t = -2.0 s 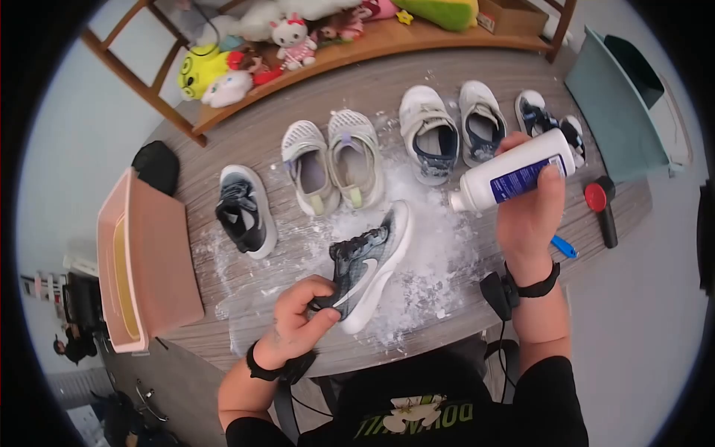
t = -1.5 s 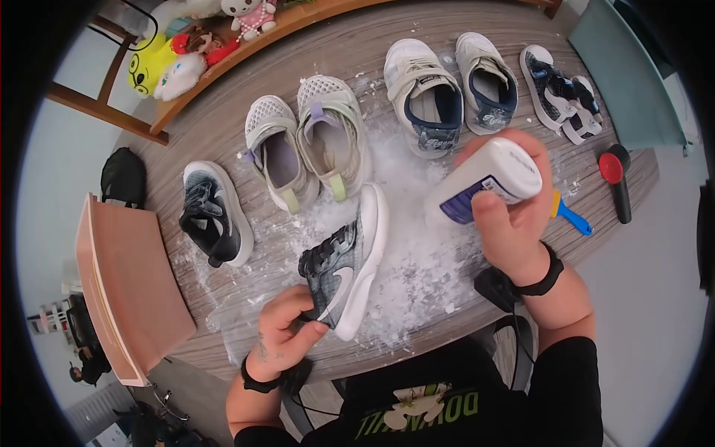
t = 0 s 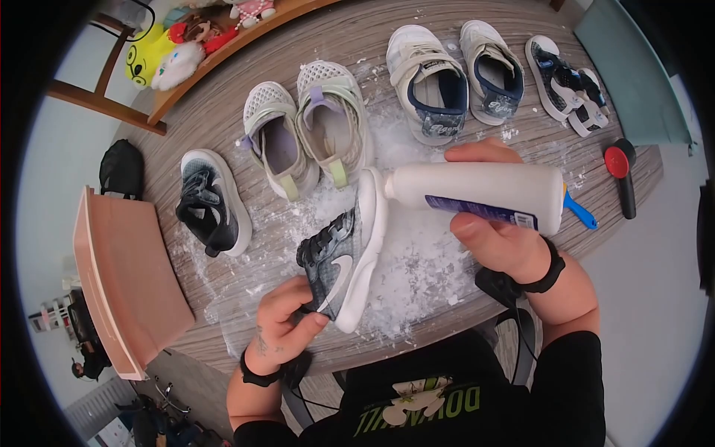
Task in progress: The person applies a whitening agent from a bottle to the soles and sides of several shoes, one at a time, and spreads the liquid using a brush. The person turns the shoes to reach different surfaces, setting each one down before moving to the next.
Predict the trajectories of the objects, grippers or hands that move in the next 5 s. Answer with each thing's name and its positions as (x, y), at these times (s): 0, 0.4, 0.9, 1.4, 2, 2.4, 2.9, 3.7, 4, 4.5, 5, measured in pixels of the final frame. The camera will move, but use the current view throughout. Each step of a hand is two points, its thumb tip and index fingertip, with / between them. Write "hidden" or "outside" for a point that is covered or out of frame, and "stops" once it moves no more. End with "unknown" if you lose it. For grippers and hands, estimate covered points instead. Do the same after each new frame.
black and gray Nike sneaker: (343, 253) (346, 254) (346, 254) (341, 263) (329, 274) (323, 280) (339, 269) (344, 258) (345, 260) stops
white bottle with blue label: (475, 196) (478, 205) (479, 206) (492, 217) (464, 264) (459, 279) (440, 312) (421, 311) (409, 316) (417, 307) (408, 311)
right hand: (441, 230)/(440, 167) (446, 245)/(439, 192) (447, 245)/(440, 192) (467, 268)/(477, 174) (442, 300)/(451, 220) (437, 314)/(439, 249) (406, 330)/(414, 274) (399, 341)/(395, 285) (396, 365)/(388, 292) (398, 352)/(386, 273) (395, 355)/(382, 283)

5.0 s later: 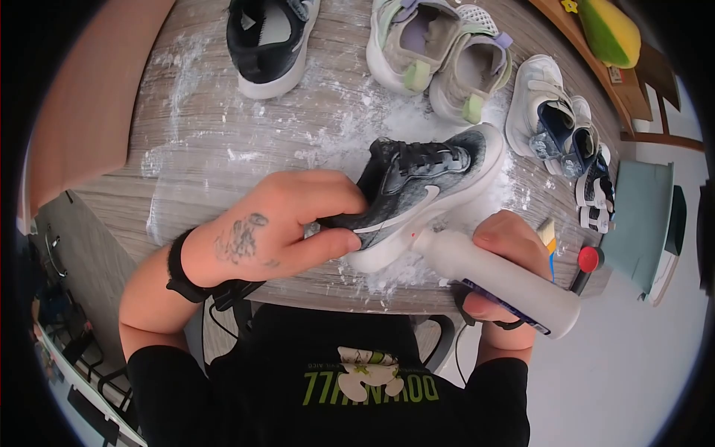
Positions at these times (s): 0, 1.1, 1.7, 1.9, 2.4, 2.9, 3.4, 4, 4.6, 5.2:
black and gray Nike sneaker: (420, 190) hidden (415, 186) (413, 186) (410, 186) (410, 185) (410, 186) (420, 185) (415, 189) (403, 178)
white bottle with blue label: (502, 282) (502, 274) (497, 274) (491, 268) (488, 275) (484, 276) (489, 275) (479, 306) (585, 237) (579, 218)
right hand: (459, 322)/(473, 240) (466, 309)/(475, 233) (475, 318)/(475, 237) (475, 312)/(474, 233) (474, 320)/(474, 235) (454, 321)/(465, 244) (467, 324)/(485, 247) (443, 349)/(460, 279) (581, 296)/(585, 197) (552, 214)/(578, 172)

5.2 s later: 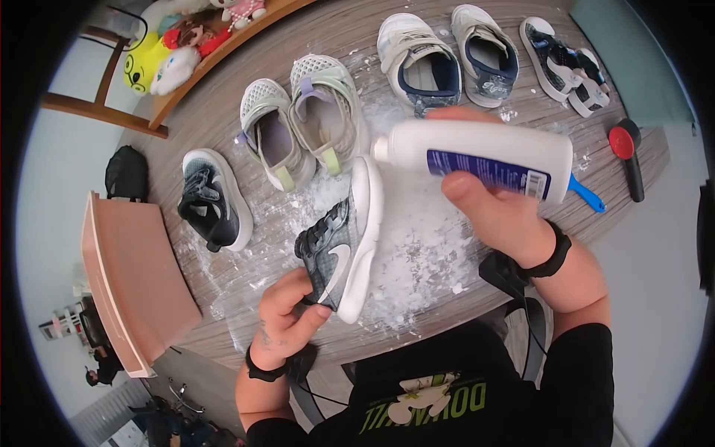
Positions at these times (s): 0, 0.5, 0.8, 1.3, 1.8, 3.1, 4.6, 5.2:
black and gray Nike sneaker: (341, 242) (330, 241) (273, 237) (272, 241) (274, 240) (313, 253) (321, 261) (324, 269)
white bottle with blue label: (478, 158) (496, 123) (481, 180) (449, 272) (415, 312) (429, 358) (433, 360) (433, 372)
left hand: (332, 307)/(326, 292) (299, 312)/(309, 280) (233, 297)/(259, 256) (243, 283)/(267, 276) (249, 288)/(271, 272) (281, 299)/(289, 259) (249, 304)/(293, 273) (253, 317)/(299, 293)
right hand: (434, 189)/(432, 117) (485, 128)/(454, 95) (442, 213)/(437, 123) (419, 279)/(407, 235) (415, 296)/(376, 307) (418, 331)/(386, 351) (412, 331)/(382, 345) (410, 345)/(388, 357)

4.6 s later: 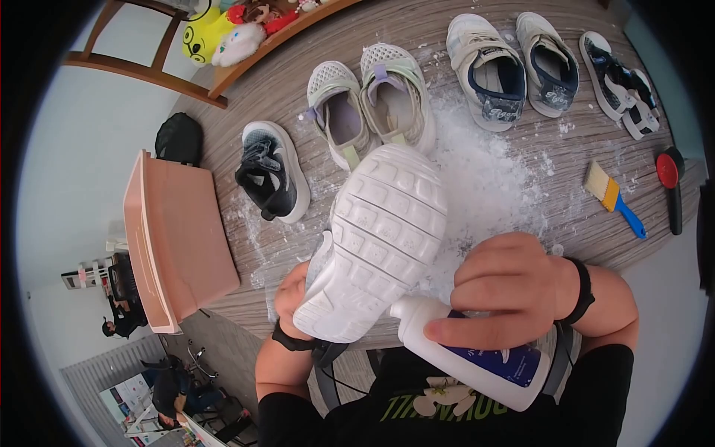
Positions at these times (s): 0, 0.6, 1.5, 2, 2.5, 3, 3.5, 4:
black and gray Nike sneaker: (375, 244) (377, 251) (377, 250) (376, 250) (375, 249) (376, 248) (375, 245) (367, 231)
white bottle with blue label: (474, 352) (472, 363) (472, 362) (471, 360) (472, 360) (472, 359) (473, 358) (472, 332)
left hand: (297, 275)/(345, 251) (299, 288)/(349, 271) (296, 286)/(347, 268) (297, 285)/(346, 266) (297, 284)/(345, 265) (296, 285)/(347, 260) (295, 280)/(346, 258) (304, 305)/(345, 258)
right hand: (457, 322)/(431, 328) (454, 335)/(435, 341) (453, 331)/(431, 340) (453, 330)/(431, 338) (454, 328)/(432, 336) (453, 328)/(431, 335) (457, 329)/(430, 332) (465, 307)/(434, 297)

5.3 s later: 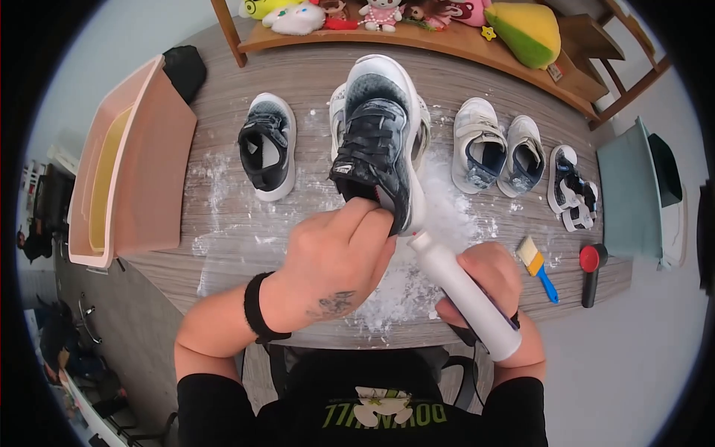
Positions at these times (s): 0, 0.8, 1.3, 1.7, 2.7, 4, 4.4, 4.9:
black and gray Nike sneaker: (378, 143) (432, 179) (428, 189) (432, 199) (393, 243) (395, 247) (397, 247) (380, 244)
white bottle with blue label: (468, 295) (487, 300) (492, 300) (490, 306) (465, 276) (560, 248) (564, 241) (563, 238)
left hand: (378, 241)/(386, 220) (368, 279)/(386, 249) (368, 291)/(384, 263) (371, 299)/(389, 271) (348, 297)/(355, 277) (353, 302)/(354, 282) (354, 304)/(356, 284) (344, 302)/(342, 285)
right hand: (430, 300)/(457, 259) (456, 326)/(478, 262) (449, 322)/(472, 258) (446, 322)/(466, 268) (440, 279)/(465, 248) (561, 262)/(573, 243) (566, 264)/(583, 245) (549, 287)/(560, 274)

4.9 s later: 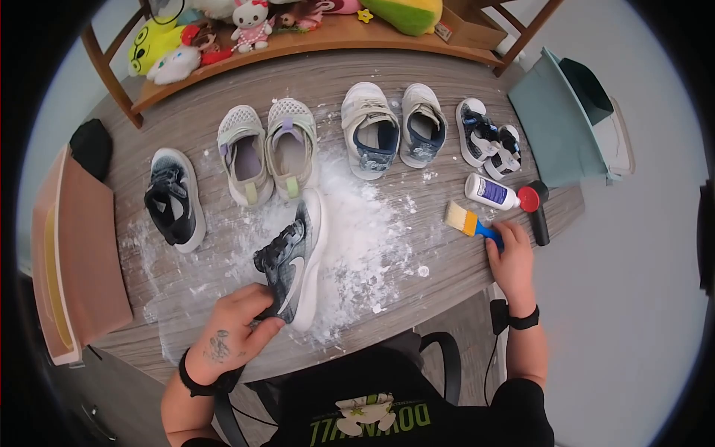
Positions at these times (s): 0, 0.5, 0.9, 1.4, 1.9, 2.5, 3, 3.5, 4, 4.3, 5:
brush with blue handle: (475, 226) (465, 207) (433, 115) (407, 153) (385, 192) (385, 201) (372, 235) (375, 234) (381, 224) (380, 255) (375, 263)
right hand: (492, 241)/(499, 225) (481, 244)/(483, 235) (502, 193)/(474, 106) (430, 193)/(439, 167) (426, 217)/(425, 180) (419, 242)/(416, 203) (398, 271)/(395, 240) (404, 245)/(397, 232) (410, 243)/(404, 223) (401, 266)/(399, 252) (393, 276)/(392, 266)

